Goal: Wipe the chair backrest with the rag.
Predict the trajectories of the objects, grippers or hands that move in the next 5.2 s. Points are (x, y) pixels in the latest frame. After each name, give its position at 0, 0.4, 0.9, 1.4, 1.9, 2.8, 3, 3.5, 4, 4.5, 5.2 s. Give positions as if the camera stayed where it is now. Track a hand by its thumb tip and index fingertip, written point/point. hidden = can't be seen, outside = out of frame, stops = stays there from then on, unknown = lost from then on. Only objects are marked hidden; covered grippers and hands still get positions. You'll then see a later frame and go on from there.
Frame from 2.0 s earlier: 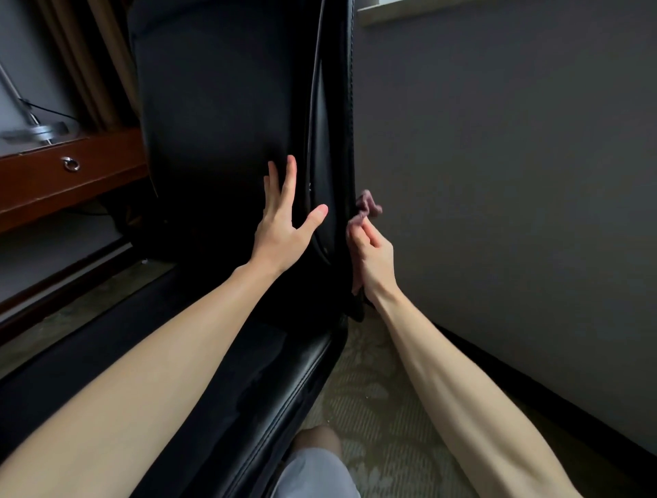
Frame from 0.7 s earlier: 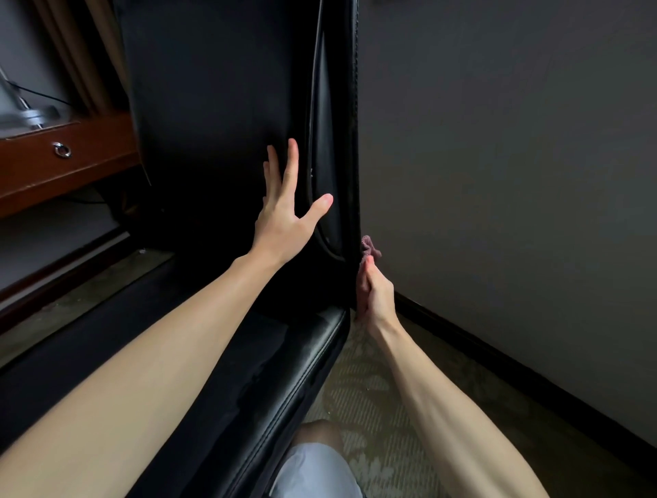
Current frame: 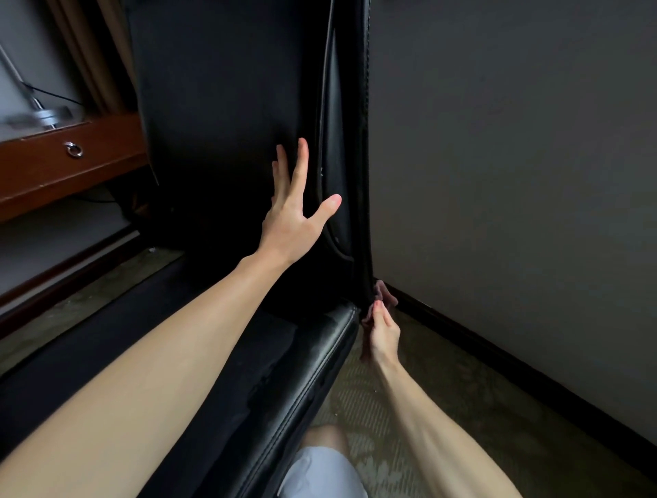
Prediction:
small mauve rag: (381, 300) (376, 199) (377, 208) (381, 167) outside outside outside outside outside outside outside
left hand: (336, 194)/(297, 137) (336, 192)/(297, 137) (341, 194)/(299, 138) (307, 133)/(290, 89) outside outside outside outside outside outside outside
right hand: (374, 304)/(370, 292) (369, 207)/(364, 191) (367, 219)/(364, 203) (373, 155)/(367, 156) outside outside outside outside outside outside outside

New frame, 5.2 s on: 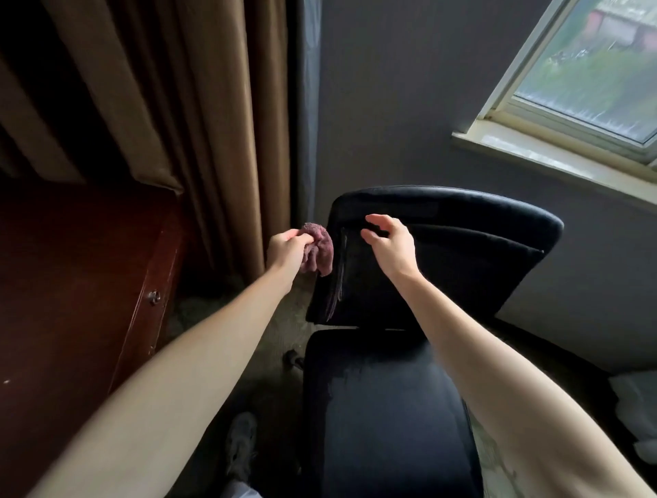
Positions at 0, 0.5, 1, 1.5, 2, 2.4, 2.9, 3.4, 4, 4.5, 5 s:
small mauve rag: (318, 249) (326, 222) (332, 221) (334, 216) (326, 245) (336, 220) (321, 271) (328, 244) (322, 275) (322, 272) (316, 300)
left hand: (309, 240)/(315, 240) (326, 212)/(332, 211) (338, 208)/(340, 197) (340, 193)/(357, 196) (335, 230)/(344, 225) (339, 210)/(350, 203) (326, 261)/(329, 243) (332, 241)/(334, 222) (326, 270)/(329, 252) (325, 269)/(325, 252) (318, 295)/(322, 283)
right hand: (363, 231)/(366, 215) (358, 206)/(371, 186) (361, 214)/(381, 189) (362, 222)/(378, 199) (354, 249)/(366, 229) (353, 249)/(375, 232) (356, 259)/(366, 242) (356, 268)/(363, 251) (357, 270)/(362, 252) (356, 282)/(360, 265) (356, 284)/(360, 266)

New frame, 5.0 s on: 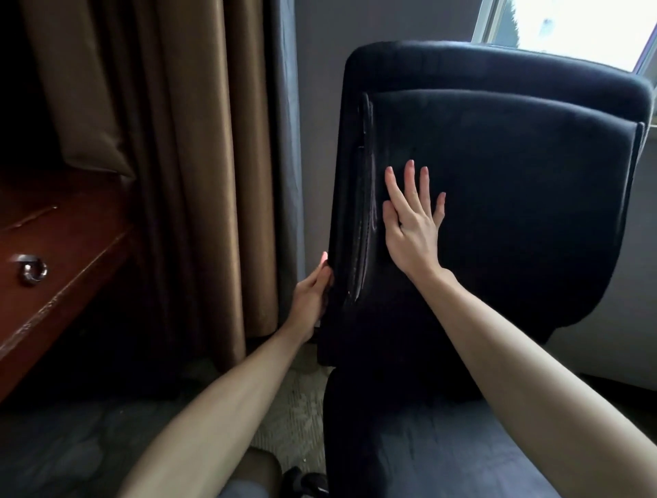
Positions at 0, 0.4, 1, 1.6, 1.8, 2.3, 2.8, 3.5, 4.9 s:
small mauve rag: (326, 289) (335, 202) (327, 302) (329, 293) (330, 289) (347, 158) (340, 239) (350, 137) (350, 236)
left hand: (329, 271)/(332, 262) (340, 181)/(333, 171) (330, 284)/(332, 277) (329, 278)/(327, 265) (332, 276)/(331, 265) (345, 139)/(337, 125) (339, 228)/(326, 212) (351, 126)/(346, 119) (352, 230)/(348, 215)

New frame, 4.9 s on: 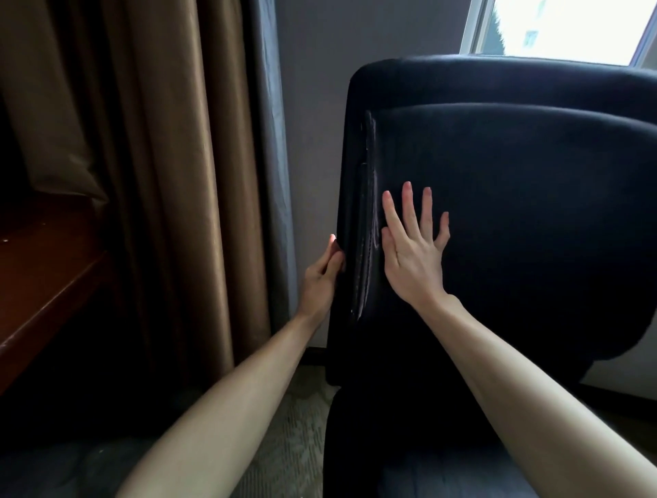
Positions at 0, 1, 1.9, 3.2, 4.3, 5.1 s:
small mauve rag: (340, 259) (365, 206) (404, 128) (396, 177) (402, 208) (396, 201)
left hand: (341, 253)/(338, 236) (368, 151)/(375, 151) (343, 110)/(359, 112) (357, 128)/(366, 130) (360, 142)/(367, 153) (358, 161)/(360, 170)
right hand: (390, 228)/(391, 192) (379, 179)/(379, 178) (371, 139)/(390, 114) (386, 195)/(383, 157) (387, 219)/(389, 183) (378, 212)/(385, 181)

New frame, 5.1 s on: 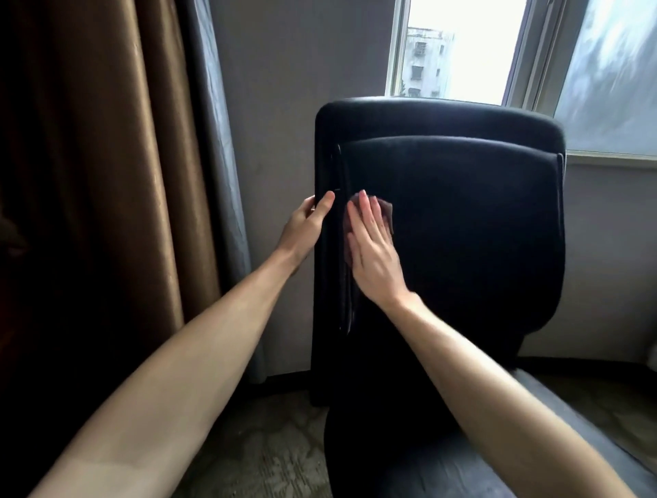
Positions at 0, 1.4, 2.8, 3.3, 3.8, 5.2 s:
small mauve rag: (370, 221) (361, 336) (367, 225) (412, 162) (371, 271) (366, 325)
left hand: (336, 189)/(329, 195) (327, 226)/(326, 248) (321, 207)/(329, 233) (338, 208)/(335, 216) (338, 207)/(332, 219) (322, 229)/(319, 243)
right hand: (356, 232)/(357, 204) (349, 342)/(361, 310) (356, 232)/(354, 203) (397, 157)/(405, 132) (359, 279)/(359, 247) (355, 335)/(364, 299)

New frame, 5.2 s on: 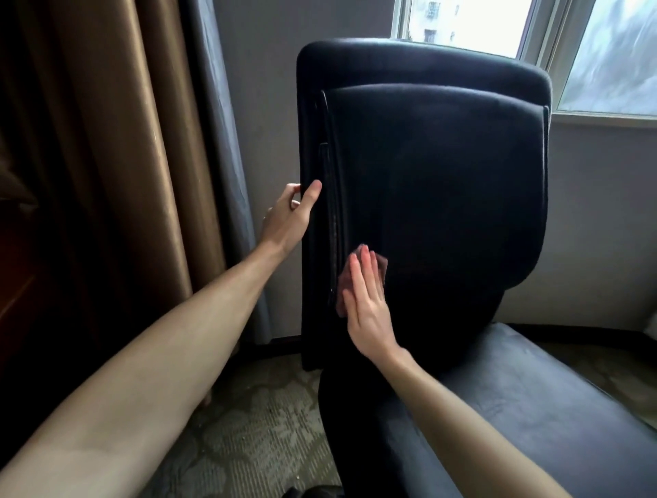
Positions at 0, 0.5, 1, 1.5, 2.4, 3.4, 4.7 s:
small mauve rag: (361, 276) (358, 272) (363, 219) (361, 144) (359, 183) (362, 257) (423, 47)
left hand: (318, 180)/(316, 197) (315, 184)/(316, 204) (323, 179)/(315, 183) (323, 163)/(317, 177) (323, 143)/(309, 148) (319, 165)/(307, 165) outside/(305, 26)
right hand: (352, 286)/(360, 252) (347, 281)/(362, 248) (352, 231)/(354, 198) (346, 153)/(346, 121) (347, 194)/(346, 163) (352, 267)/(353, 235) (424, 7)/(429, 25)

